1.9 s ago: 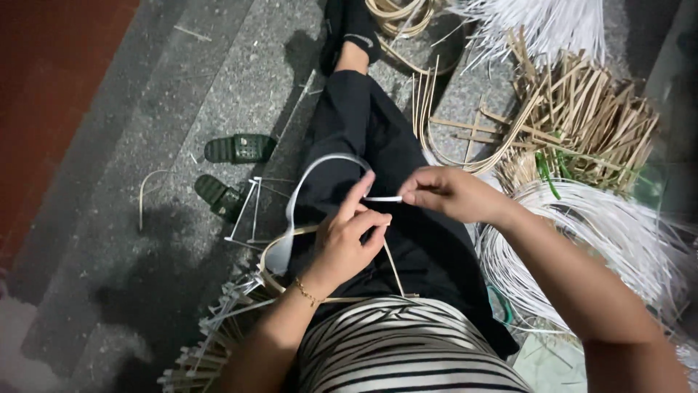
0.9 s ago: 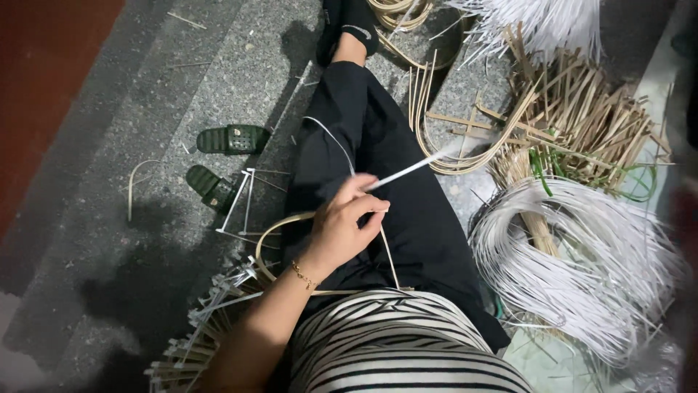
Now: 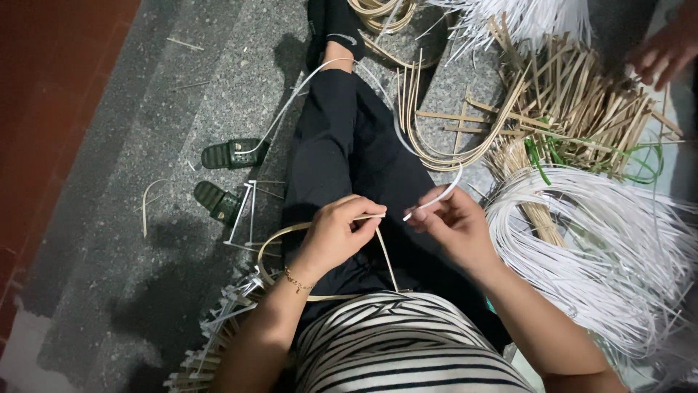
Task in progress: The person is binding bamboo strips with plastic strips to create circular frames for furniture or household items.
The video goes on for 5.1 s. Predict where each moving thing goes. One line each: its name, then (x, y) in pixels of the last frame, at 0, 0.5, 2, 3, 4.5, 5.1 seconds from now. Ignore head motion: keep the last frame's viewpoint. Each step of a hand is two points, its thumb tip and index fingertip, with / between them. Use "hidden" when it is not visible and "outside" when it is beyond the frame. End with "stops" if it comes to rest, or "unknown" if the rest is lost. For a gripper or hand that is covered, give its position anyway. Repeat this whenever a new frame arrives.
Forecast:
white plastic binding strip: (382, 93) (389, 136) (388, 129) (385, 128) (358, 116) (378, 117)
left hand: (378, 219)/(382, 210) (387, 229)/(386, 222) (393, 230)/(392, 224) (391, 229)/(392, 218) (389, 223)/(385, 219) (396, 230)/(389, 226)
right hand: (422, 215)/(421, 207) (405, 248)/(410, 245) (412, 252)/(410, 245) (405, 235)/(400, 225) (397, 201)/(410, 192) (385, 206)/(395, 211)

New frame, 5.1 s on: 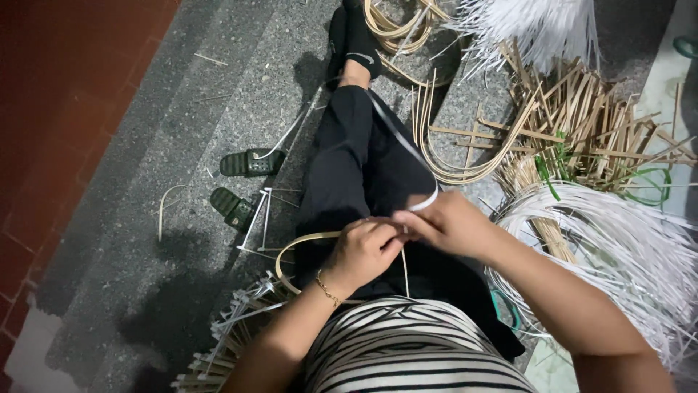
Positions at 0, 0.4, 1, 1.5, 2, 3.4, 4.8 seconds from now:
curved bamboo frame with crosspiece: (326, 235) (317, 236) (317, 235) (314, 242) (311, 242) (314, 234) (391, 237)
white plastic binding strip: (390, 129) (378, 133) (357, 146) (358, 148) (363, 144) (437, 217) (474, 191)
left hand: (406, 236)/(399, 233) (392, 227)/(397, 219) (392, 220)/(395, 216) (390, 228)/(395, 221) (388, 235)/(390, 230) (394, 215)/(383, 210) (380, 212)/(380, 208)
right hand: (396, 213)/(405, 218) (398, 224)/(402, 228) (404, 259)/(413, 259) (405, 244)/(410, 247) (389, 232)/(394, 240) (477, 217)/(473, 229) (383, 192)/(384, 218)

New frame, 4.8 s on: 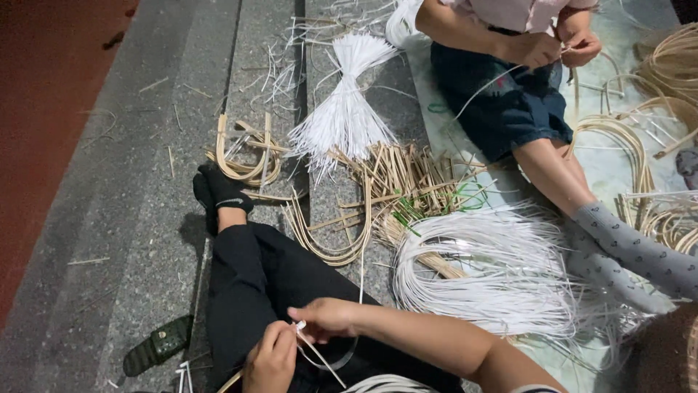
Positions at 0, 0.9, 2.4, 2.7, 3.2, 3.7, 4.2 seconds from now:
curved bamboo frame with crosspiece: (314, 351) (294, 336) (297, 340) (313, 375) (302, 347) (312, 358) (313, 362)
white plastic binding strip: (362, 273) (339, 243) (329, 301) (312, 276) (365, 292) (298, 328) (292, 346)
left hand: (294, 333)/(292, 330) (268, 320)/(270, 318) (262, 354)/(255, 358) (270, 377)/(270, 363) (264, 359)/(260, 360) (275, 369)/(275, 366) (277, 371)/(276, 366)
right hand: (291, 313)/(303, 337) (316, 351)/(296, 315) (298, 380)/(287, 374) (285, 348)/(292, 363) outside (323, 299)/(316, 303) (295, 342)/(302, 344)

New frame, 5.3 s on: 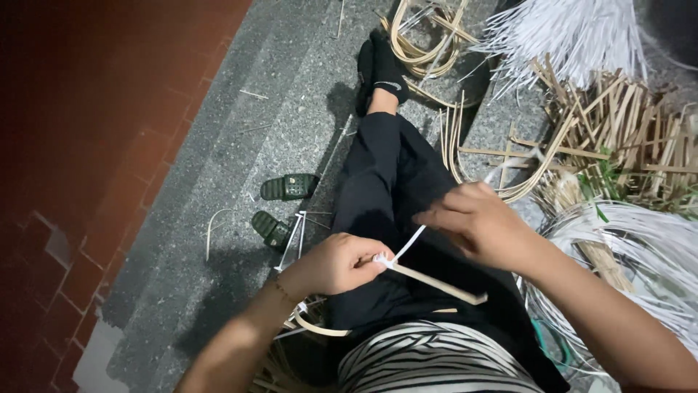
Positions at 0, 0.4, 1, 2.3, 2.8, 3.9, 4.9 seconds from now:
curved bamboo frame with crosspiece: (423, 278) (409, 248) (414, 243) (418, 271) (426, 285) (414, 265) (424, 287)
white plastic binding strip: (412, 239) (404, 263) (384, 260) (405, 234) (403, 238) (408, 279) (409, 241)
left hand: (383, 265)/(390, 260) (387, 251)/(380, 250) (375, 243)/(382, 238) (387, 270)/(377, 264) (392, 277)/(383, 271) (393, 265)/(386, 264) (393, 282)/(382, 277)
right hand: (434, 235)/(415, 221) (419, 281)/(418, 287) (407, 292)/(389, 279) (424, 223)/(421, 230) (410, 243)/(400, 236) (425, 297)/(431, 296) (425, 237)/(421, 245)

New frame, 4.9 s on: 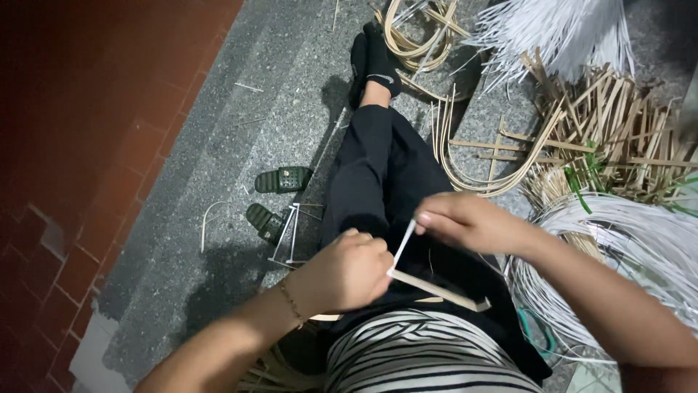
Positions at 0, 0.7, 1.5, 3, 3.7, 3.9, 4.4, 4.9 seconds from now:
curved bamboo frame with crosspiece: (420, 284) (425, 264) (432, 299) (440, 274) (438, 293) (431, 289) (425, 292) (412, 263)
white plastic binding strip: (406, 239) (398, 280) (443, 250) (415, 295) (417, 297) (441, 286) (470, 284) (400, 252)
left hand: (389, 278)/(378, 274) (394, 264)/(384, 265) (403, 294)/(388, 286) (411, 274)/(425, 259) (408, 294)/(403, 281) (403, 292)/(415, 278) (395, 286)/(411, 281) (390, 267)/(381, 267)
right hand: (421, 234)/(418, 243) (409, 307)/(398, 308) (489, 222)/(475, 209) (417, 329)/(426, 348) (423, 291)/(410, 294) (415, 281)/(408, 291) (414, 271)/(411, 279) (410, 257)/(409, 247)

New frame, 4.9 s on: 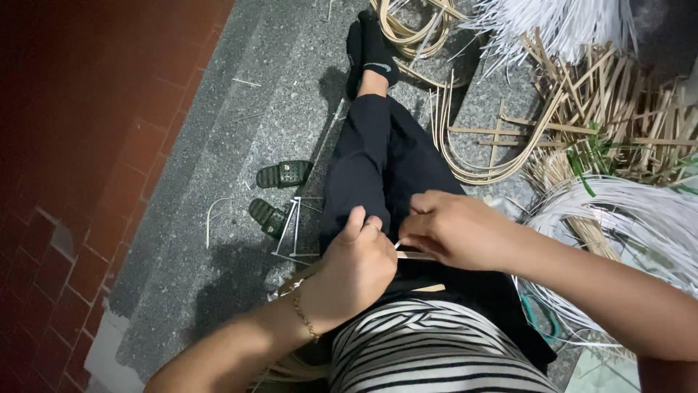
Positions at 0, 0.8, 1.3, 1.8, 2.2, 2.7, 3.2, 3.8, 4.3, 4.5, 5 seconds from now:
curved bamboo frame with crosspiece: (410, 255) (405, 253) (415, 255) (428, 303) (425, 280) (425, 283) (417, 268) (421, 261) (423, 300) (423, 298) (423, 258)
white plastic binding strip: (398, 245) (422, 265) (430, 203) (410, 275) (408, 273) (410, 245) (410, 247) (407, 279) (465, 294) (486, 297) (413, 276)
left hand: (388, 260)/(379, 260) (395, 260)/(380, 261) (386, 259)/(376, 258) (395, 291)/(387, 286) (403, 276)/(391, 278) (399, 275)/(389, 274) (397, 268)/(387, 265) (400, 262)/(397, 259) (406, 303)/(401, 292) (408, 301)/(402, 289) (400, 256)/(395, 256)
right hand: (409, 250)/(408, 239) (430, 266)/(426, 266) (468, 180)/(467, 177) (416, 269)/(426, 280) (418, 274)/(426, 273) (425, 242)/(423, 250) (429, 248)/(431, 251) (422, 304)/(418, 307) (419, 286)/(417, 313) (426, 293)/(418, 305) (428, 300)/(426, 307)

